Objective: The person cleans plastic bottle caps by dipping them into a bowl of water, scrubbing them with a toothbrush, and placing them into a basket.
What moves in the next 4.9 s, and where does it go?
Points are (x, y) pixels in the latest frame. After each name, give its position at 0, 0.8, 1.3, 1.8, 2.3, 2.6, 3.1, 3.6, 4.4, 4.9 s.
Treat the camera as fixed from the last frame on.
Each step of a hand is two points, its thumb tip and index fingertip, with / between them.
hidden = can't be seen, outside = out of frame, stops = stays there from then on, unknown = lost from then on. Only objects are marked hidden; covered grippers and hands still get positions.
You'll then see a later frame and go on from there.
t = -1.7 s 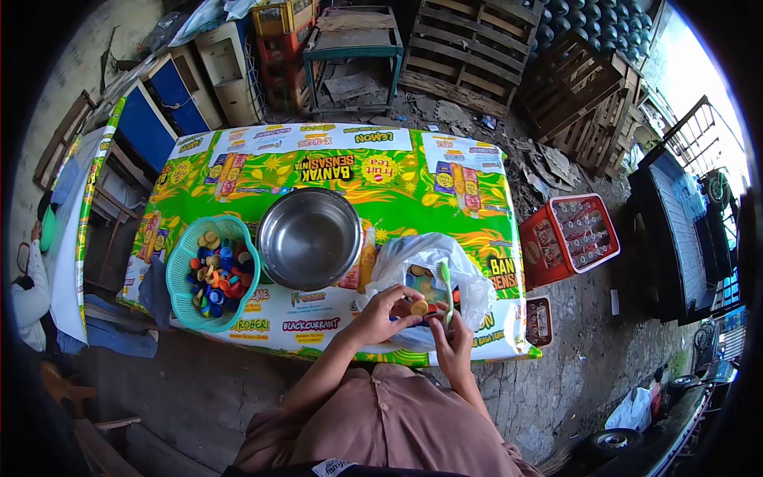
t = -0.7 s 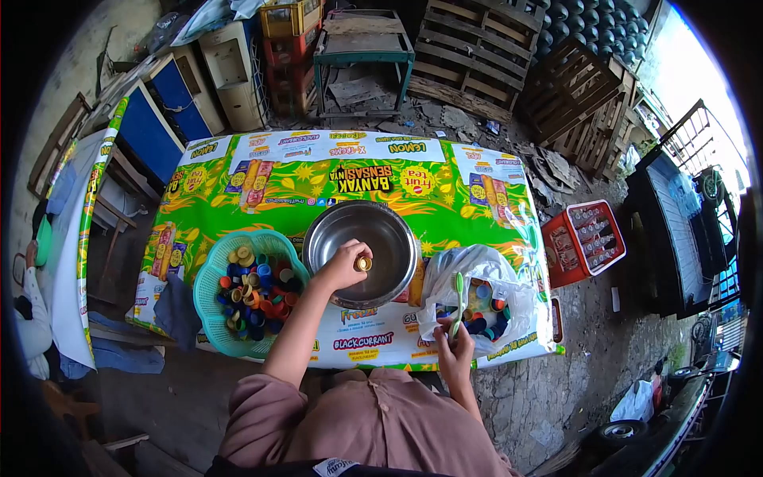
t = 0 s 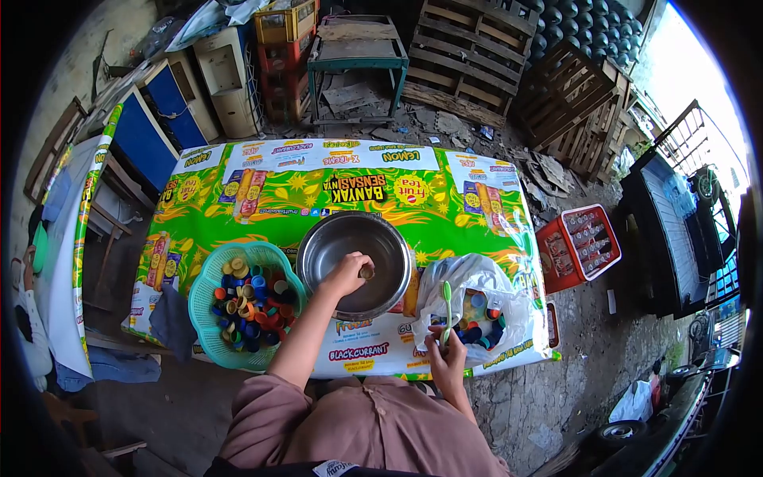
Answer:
green and white toothbrush: (448, 315) (410, 283) (378, 288) (386, 284) (393, 275) (381, 279) (381, 287) (391, 285) (376, 279) (376, 270)
gold bottle cap: (366, 271) (355, 276) (369, 269) (362, 269) (363, 271) (362, 270) (360, 270) (362, 263) (353, 261) (353, 263)
left hand: (364, 279)/(370, 267) (361, 282)/(361, 261) (371, 279)/(358, 235) (367, 277)/(346, 238) (368, 279)/(348, 236) (368, 276)/(345, 235) (367, 277)/(344, 235) (368, 274)/(361, 247) (345, 257)/(356, 256) (340, 252)/(362, 264)
right hand: (429, 338)/(431, 331) (404, 307)/(407, 296) (394, 303)/(387, 279) (393, 307)/(388, 280) (399, 298)/(397, 271) (394, 301)/(391, 275) (394, 310)/(389, 284) (397, 308)/(393, 285) (383, 300)/(380, 274) (384, 296)/(382, 267)

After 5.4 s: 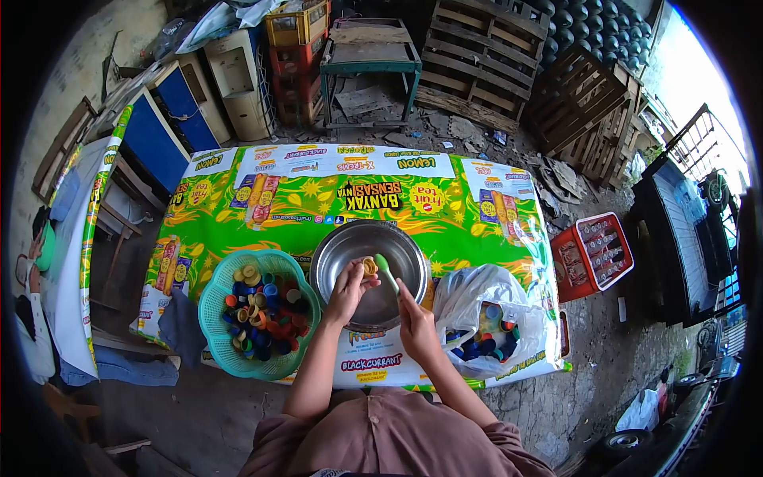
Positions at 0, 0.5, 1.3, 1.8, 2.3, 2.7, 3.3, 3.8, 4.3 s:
green and white toothbrush: (393, 283) (386, 291) (427, 297) (576, 323) (579, 329) (557, 314) (508, 331) (494, 340) (405, 306)
blue bottle cap: hidden hidden hidden hidden hidden (403, 298) (375, 285) stops
left hand: (355, 263)/(371, 260) (371, 278)/(366, 263) (255, 360)/(233, 326) (482, 357)/(489, 354) (497, 348)/(500, 333) (408, 306)/(404, 287) (375, 292)/(380, 260) (380, 295)/(382, 273) (384, 294)/(371, 262)
right hand: (402, 308)/(402, 280) (398, 311)/(397, 284) (437, 325)/(434, 298) (558, 343)/(569, 326) (564, 344)/(573, 329) (545, 334)/(552, 317) (489, 349)/(502, 331) (477, 357)/(488, 340) (412, 328)/(409, 308)

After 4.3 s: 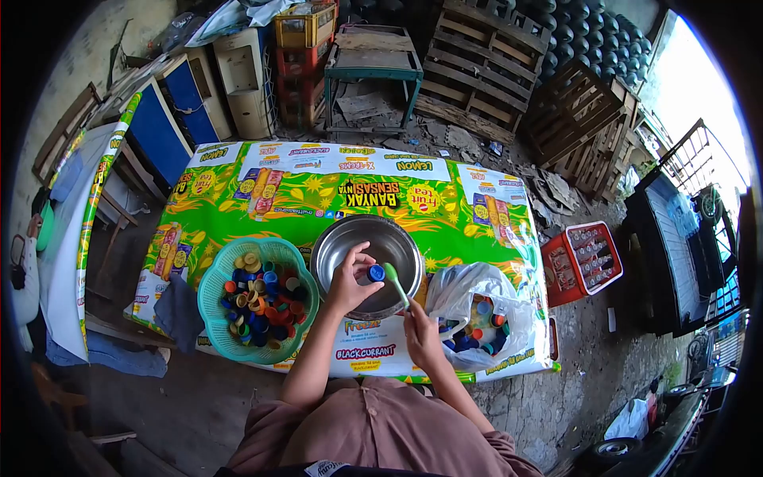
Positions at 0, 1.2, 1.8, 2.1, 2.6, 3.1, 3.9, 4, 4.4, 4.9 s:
green and white toothbrush: (402, 293) (390, 291) (402, 276) (394, 281) (401, 286) (392, 283) (382, 289) (391, 280) stops
blue bottle cap: (377, 273) (372, 270) (375, 271) (373, 271) (367, 265) (364, 270) (364, 269) (364, 269) (362, 275) (365, 259)
left hand: (381, 283)/(370, 252) (380, 279)/(351, 239) (381, 281)/(352, 237) (382, 279)/(352, 236) (365, 270)/(367, 257) (363, 270)/(367, 261) (353, 258)/(367, 268) (354, 258)/(367, 274) (355, 258)/(369, 278) (362, 261)/(367, 257)
right hand: (408, 315)/(405, 296) (400, 311)/(398, 289) (404, 299)/(403, 281) (401, 303)/(401, 284) (406, 305)/(404, 293) (397, 303)/(396, 285) (394, 306)/(391, 285) (400, 300)/(399, 279) (396, 304)/(393, 280) (398, 306)/(394, 286)

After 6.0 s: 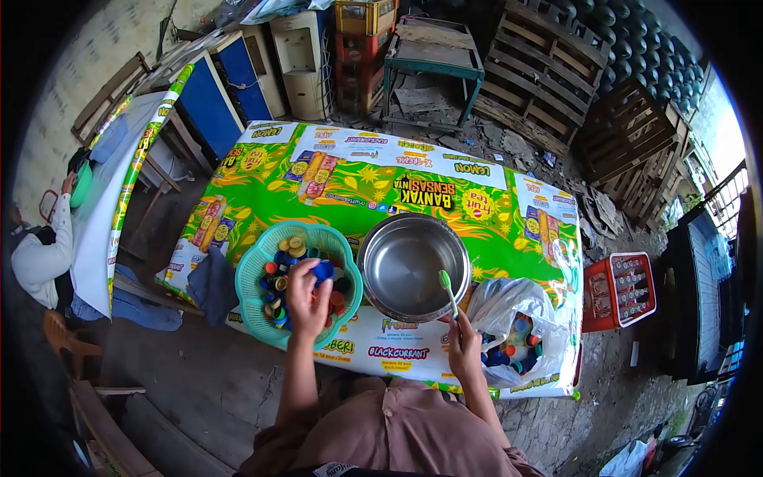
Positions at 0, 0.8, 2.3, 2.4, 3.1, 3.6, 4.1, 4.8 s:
green and white toothbrush: (453, 303) (588, 343) (579, 341) (576, 337) (511, 338) (510, 326) (487, 312) (451, 293)
orange bottle cap: hidden hidden (525, 369) (495, 362) (419, 278) stops
left hand: (328, 282)/(317, 262) (480, 361)/(484, 355) (524, 373)/(523, 368) (498, 359)/(498, 359) (423, 284)/(425, 270) (422, 286)/(428, 276) (430, 286)/(428, 271) (428, 286)/(405, 247)
right hand: (454, 325)/(455, 306) (564, 358)/(579, 343) (564, 359)/(575, 344) (560, 355)/(571, 340) (492, 356)/(506, 342) (493, 346)/(505, 329) (482, 331)/(490, 313) (452, 313)/(454, 294)

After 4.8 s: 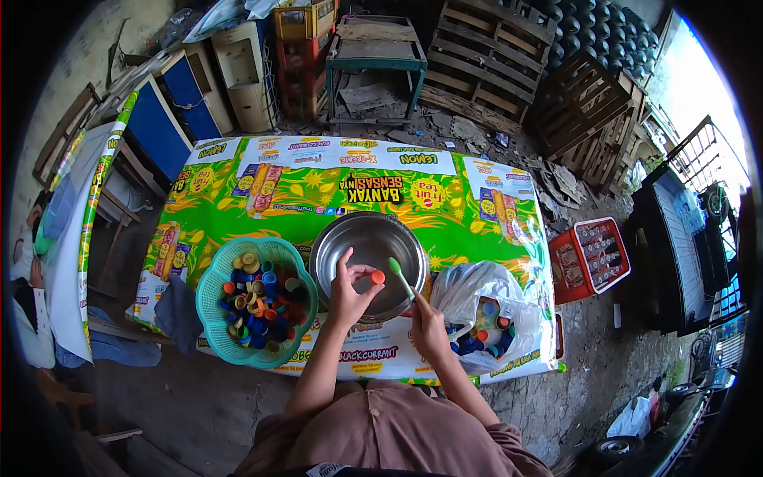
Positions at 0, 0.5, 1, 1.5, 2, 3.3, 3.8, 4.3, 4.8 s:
green and white toothbrush: (408, 287) (396, 298) (397, 295) (399, 290) (406, 294) (392, 294) (398, 299) (394, 294) (389, 287)
left hand: (383, 284)/(354, 247) (382, 284)/(354, 249) (380, 285)/(352, 249) (381, 285)/(353, 248) (376, 281)/(351, 250) (371, 276)/(377, 263) (362, 279)/(373, 267) (360, 279)/(369, 271) (359, 276)/(366, 269)
right hand: (412, 308)/(411, 288) (405, 319)/(403, 299) (406, 313)/(404, 297) (405, 312)/(403, 294) (412, 316)/(410, 299) (399, 312)/(393, 303) (407, 319)/(405, 310) (401, 315)/(399, 300) (396, 311)/(394, 291)

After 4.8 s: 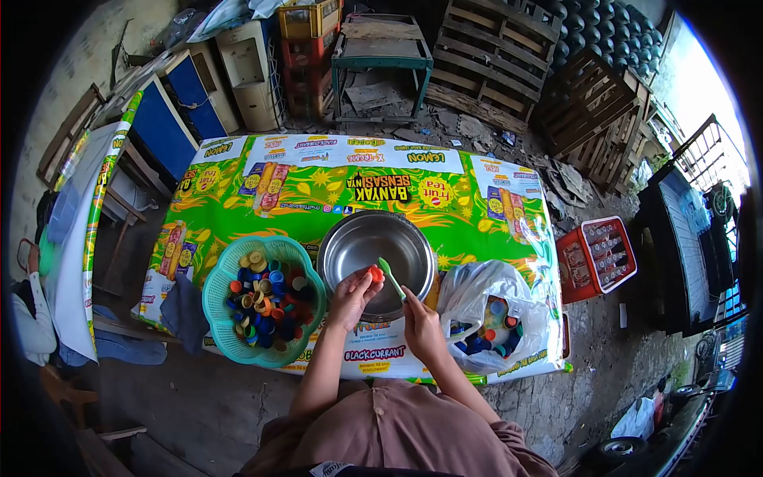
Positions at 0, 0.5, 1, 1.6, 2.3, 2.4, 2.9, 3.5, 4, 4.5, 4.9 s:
green and white toothbrush: (397, 286) (393, 281) (390, 291) (409, 285) (551, 310) (564, 313) (562, 317) (555, 319) (536, 315) stops
small bunch of red and blue bottle caps: hidden hidden hidden hidden hidden hidden hidden (520, 333) (507, 341) stops
left hand: (367, 275)/(374, 267) (364, 271)/(374, 266) (366, 272)/(377, 269) (365, 277)/(366, 265) (350, 331)/(347, 308) (422, 352)/(426, 337) (507, 328)/(507, 316) (526, 334)/(522, 326) (513, 344)/(518, 331) (518, 348)/(526, 330) (516, 343)/(525, 326)
right hand: (404, 310)/(403, 290) (404, 301)/(403, 282) (405, 310)/(402, 290) (416, 308)/(415, 287) (518, 322)/(529, 329) (528, 326)/(546, 333) (537, 337)/(557, 327) (531, 345)/(536, 338) (517, 340)/(515, 327) stops

